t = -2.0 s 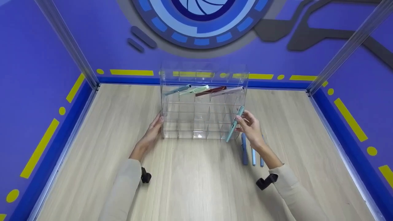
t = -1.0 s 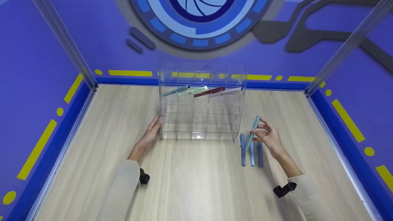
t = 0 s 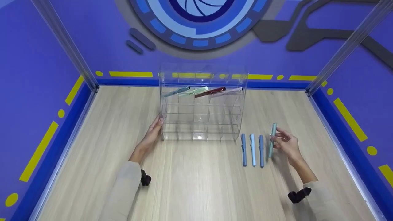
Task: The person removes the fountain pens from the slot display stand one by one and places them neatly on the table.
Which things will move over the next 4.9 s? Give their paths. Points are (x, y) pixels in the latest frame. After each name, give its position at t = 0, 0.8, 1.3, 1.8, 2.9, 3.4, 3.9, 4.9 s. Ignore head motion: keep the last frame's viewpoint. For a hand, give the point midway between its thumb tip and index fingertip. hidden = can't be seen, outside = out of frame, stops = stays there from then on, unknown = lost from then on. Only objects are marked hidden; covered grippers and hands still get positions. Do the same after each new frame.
teal green fountain pen: (272, 141) (276, 147) (273, 151) stops
right hand: (275, 135) (278, 142) (274, 145) (272, 145) (262, 129) (250, 114) (248, 100) (233, 94)

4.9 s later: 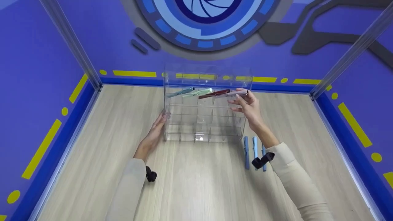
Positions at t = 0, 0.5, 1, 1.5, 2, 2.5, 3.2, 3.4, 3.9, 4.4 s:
pale pink fountain pen: (232, 94) (241, 94) (256, 96) (268, 105) (282, 117) (286, 133) (286, 142) (286, 144) (284, 153) (282, 154)
right hand: (237, 96) (249, 95) (263, 96) (273, 102) (282, 115) (288, 128) (287, 135) (287, 138) (284, 146) (282, 147)

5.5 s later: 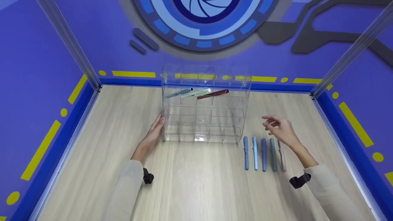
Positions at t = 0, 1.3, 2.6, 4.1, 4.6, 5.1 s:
dark red fountain pen: (213, 94) (213, 94) (232, 92) (263, 115) (274, 123) (280, 133)
right hand: (265, 123) (223, 93) (238, 93) (266, 107) (276, 116) (281, 126)

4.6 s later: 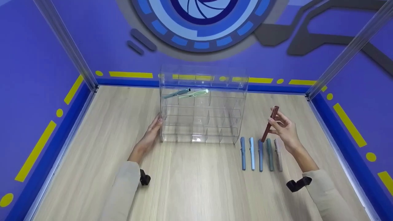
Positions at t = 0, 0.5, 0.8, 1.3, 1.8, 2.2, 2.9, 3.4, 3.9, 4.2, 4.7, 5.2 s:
dark red fountain pen: (270, 124) (276, 133) (280, 138) (283, 145) (287, 152) stops
right hand: (272, 117) (278, 127) (283, 131) (285, 138) (288, 145) (287, 149) (287, 151) (288, 147) (279, 135) (267, 132) (255, 127) (242, 119)

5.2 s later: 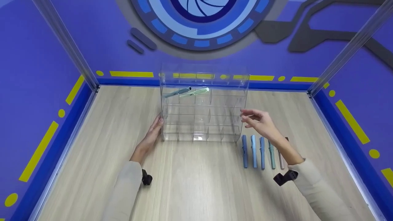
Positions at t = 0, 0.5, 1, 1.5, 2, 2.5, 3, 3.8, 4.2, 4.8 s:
light mint fountain pen: (195, 92) (195, 92) (195, 92) (195, 93) (199, 92) (211, 90) (234, 90) (261, 100) (270, 105) (279, 113)
right hand: (244, 117) (225, 104) (212, 97) (201, 94) (206, 92) (218, 90) (242, 89) (269, 95) (277, 99) (285, 107)

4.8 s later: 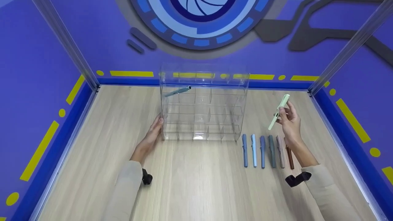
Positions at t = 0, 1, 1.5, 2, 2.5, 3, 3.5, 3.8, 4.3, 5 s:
light mint fountain pen: (279, 112) (298, 136) (299, 146) (298, 149) (299, 151) (298, 152) stops
right hand: (285, 106) (300, 132) (299, 142) (298, 145) (298, 147) (300, 147) (300, 145) (293, 141) (276, 132) (244, 120)

